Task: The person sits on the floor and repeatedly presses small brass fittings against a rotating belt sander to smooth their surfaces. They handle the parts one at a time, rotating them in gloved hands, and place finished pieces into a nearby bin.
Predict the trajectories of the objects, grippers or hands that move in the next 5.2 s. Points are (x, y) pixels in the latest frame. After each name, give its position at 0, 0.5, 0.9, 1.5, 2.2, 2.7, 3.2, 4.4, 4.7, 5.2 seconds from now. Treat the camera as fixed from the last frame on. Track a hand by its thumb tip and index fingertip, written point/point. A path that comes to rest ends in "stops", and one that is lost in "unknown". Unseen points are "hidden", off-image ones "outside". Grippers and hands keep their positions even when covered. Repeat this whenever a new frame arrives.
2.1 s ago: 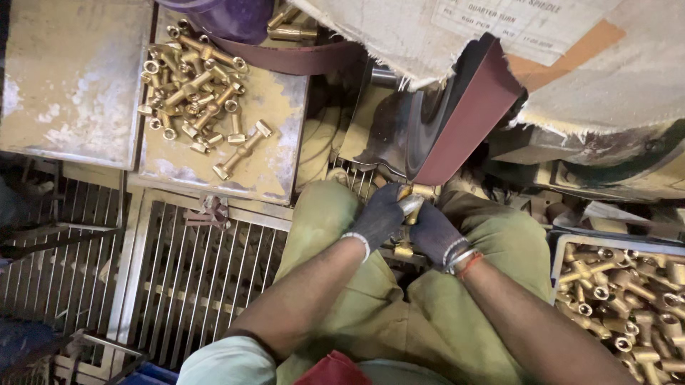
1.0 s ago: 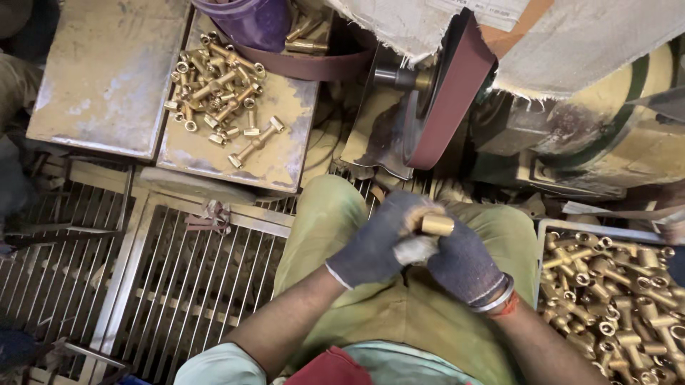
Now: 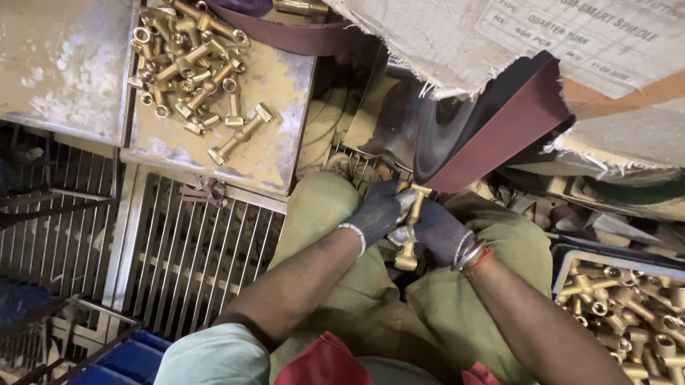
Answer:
long brass fitting with T-shaped ends: (412, 227) (416, 224) (414, 218) (415, 224) (421, 227) (422, 223) (415, 227) (447, 256) (456, 377) (450, 297)
left hand: (414, 194)/(414, 200) (416, 193)/(422, 189) (408, 203)/(412, 190) (408, 192)/(407, 197) (424, 201)/(428, 192) (422, 188)/(426, 186) (416, 200)/(421, 193) (419, 227)/(430, 211) (425, 365)/(457, 337) (446, 313)/(462, 279)
right hand: (397, 237)/(389, 216) (400, 232)/(401, 218) (404, 228)/(405, 212) (405, 225)/(408, 219) (403, 239)/(403, 214) (410, 224)/(406, 215) (406, 243)/(402, 223) (437, 269)/(423, 256) outside/(415, 357) (432, 295)/(432, 275)

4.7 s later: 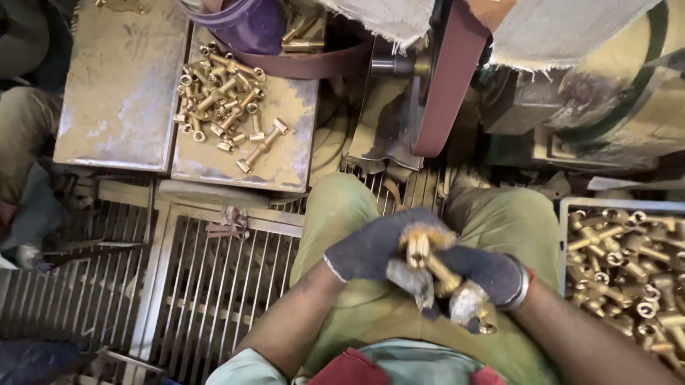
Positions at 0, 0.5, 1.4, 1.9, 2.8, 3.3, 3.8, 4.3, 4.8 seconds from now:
long brass fitting with T-shaped ends: (449, 282) (438, 226) (414, 186) (418, 197) (415, 194) (407, 202) (421, 218) (458, 227) (448, 161)
left hand: (421, 278)/(443, 243) (431, 225)/(438, 190) (411, 169)/(419, 169) (416, 172)/(416, 166) (407, 169)/(415, 175) (405, 176)/(409, 170) (398, 197)/(413, 178) (411, 205)/(429, 193) (418, 178)/(422, 184)
right hand: (452, 318)/(414, 281) (427, 242)/(424, 223) (405, 187)/(399, 187) (407, 202)/(404, 186) (412, 196)/(410, 197) (397, 210)/(398, 196) (408, 244)/(413, 225) (463, 239)/(450, 207) (451, 144)/(445, 154)

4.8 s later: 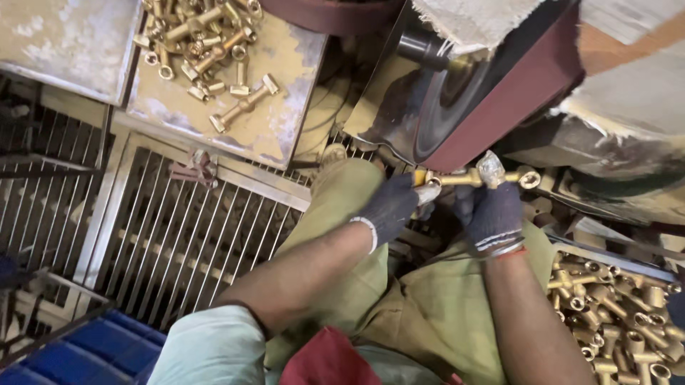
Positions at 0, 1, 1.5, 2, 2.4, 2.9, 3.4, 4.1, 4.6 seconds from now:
long brass fitting with T-shaped ends: (476, 179) (466, 201) (524, 275) (472, 177) (474, 183) (496, 267) (487, 273) (514, 227) (460, 266)
left hand: (436, 188)/(439, 194) (433, 188)/(437, 189) (453, 240)/(461, 241) (436, 185)/(435, 191) (441, 178)/(439, 179) (444, 236)/(458, 205) (424, 294)/(429, 263) (451, 233)/(459, 189) (434, 236)/(455, 201)
right hand: (487, 161)/(475, 170) (475, 186)/(467, 183) (524, 273)/(514, 229) (475, 158)/(464, 165) (478, 155)/(467, 164) (508, 276)/(467, 244) (477, 290)/(478, 258) (486, 230)/(481, 217) (453, 291)/(451, 255)

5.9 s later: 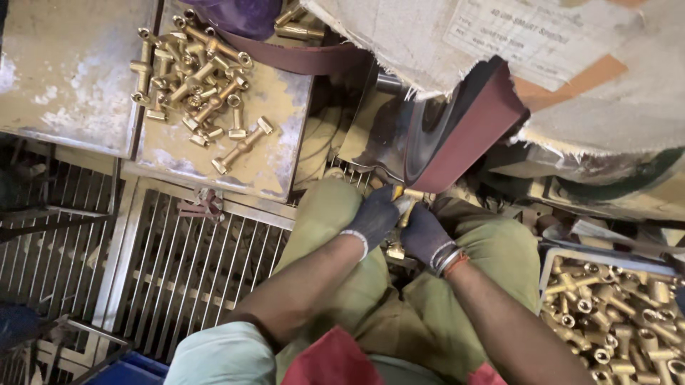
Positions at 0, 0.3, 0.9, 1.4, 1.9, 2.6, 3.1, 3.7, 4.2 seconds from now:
long brass fitting with T-shaped ends: (404, 222) (413, 227) (411, 230) (415, 222) (408, 224) (402, 224) (404, 229) (431, 276) (436, 275)
left hand: (406, 199)/(408, 195) (414, 206)/(412, 192) (417, 202)/(422, 201) (415, 192)/(422, 190) (404, 206)/(405, 192) (401, 195)/(407, 190) (411, 204)/(418, 196) (417, 251)/(428, 220) (446, 298)/(440, 252)
right hand: (403, 224)/(394, 208) (408, 234)/(399, 211) (397, 240)/(391, 217) (401, 227)/(397, 214) (399, 233)/(395, 213) (389, 229)/(386, 211) (384, 240)/(388, 216) (416, 306)/(403, 277) (420, 279)/(409, 263)

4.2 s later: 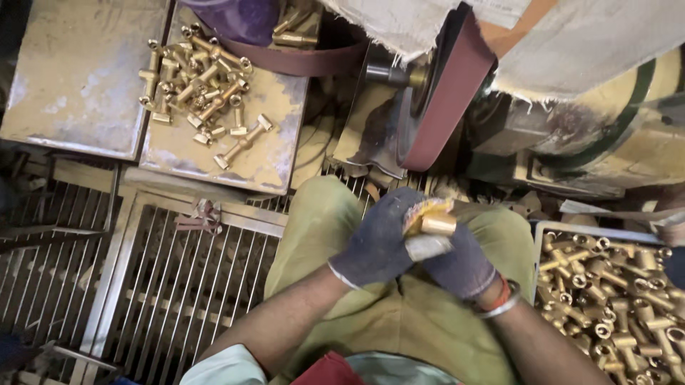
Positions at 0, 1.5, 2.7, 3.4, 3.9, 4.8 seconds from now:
long brass fitting with T-shaped ends: (433, 235) (404, 205) (406, 210) (431, 272) (481, 192) (454, 170)
left hand: (443, 248)/(436, 205) (409, 182)/(412, 177) (404, 182)/(410, 176) (404, 250)/(427, 217) (425, 214)/(428, 175) (421, 176)/(423, 174)
right hand: (418, 247)/(407, 231) (394, 214)/(394, 194) (395, 215)/(395, 199) (424, 293)/(414, 267) (459, 196)/(462, 187) (461, 159)/(450, 164)

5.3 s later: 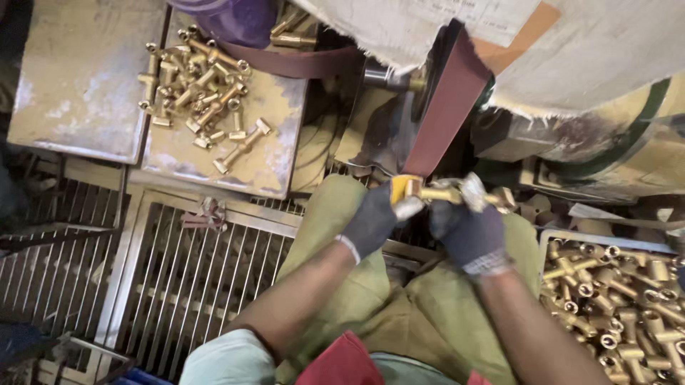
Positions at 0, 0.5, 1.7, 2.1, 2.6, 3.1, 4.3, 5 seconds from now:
long brass fitting with T-shaped ends: (457, 196) (478, 223) (435, 192) (457, 264) (284, 155) hidden hidden hidden
left hand: (419, 203)/(420, 185) (414, 223)/(425, 219) (407, 189)/(409, 192) (386, 269)/(397, 222) (264, 165)/(257, 154) (282, 177)/(277, 162) (300, 170)/(304, 161) (353, 219)/(361, 205)
right hand: (471, 183)/(448, 186) (462, 204)/(442, 211) (421, 188)/(422, 187) (452, 268)/(423, 241) (477, 250)/(482, 234) unknown

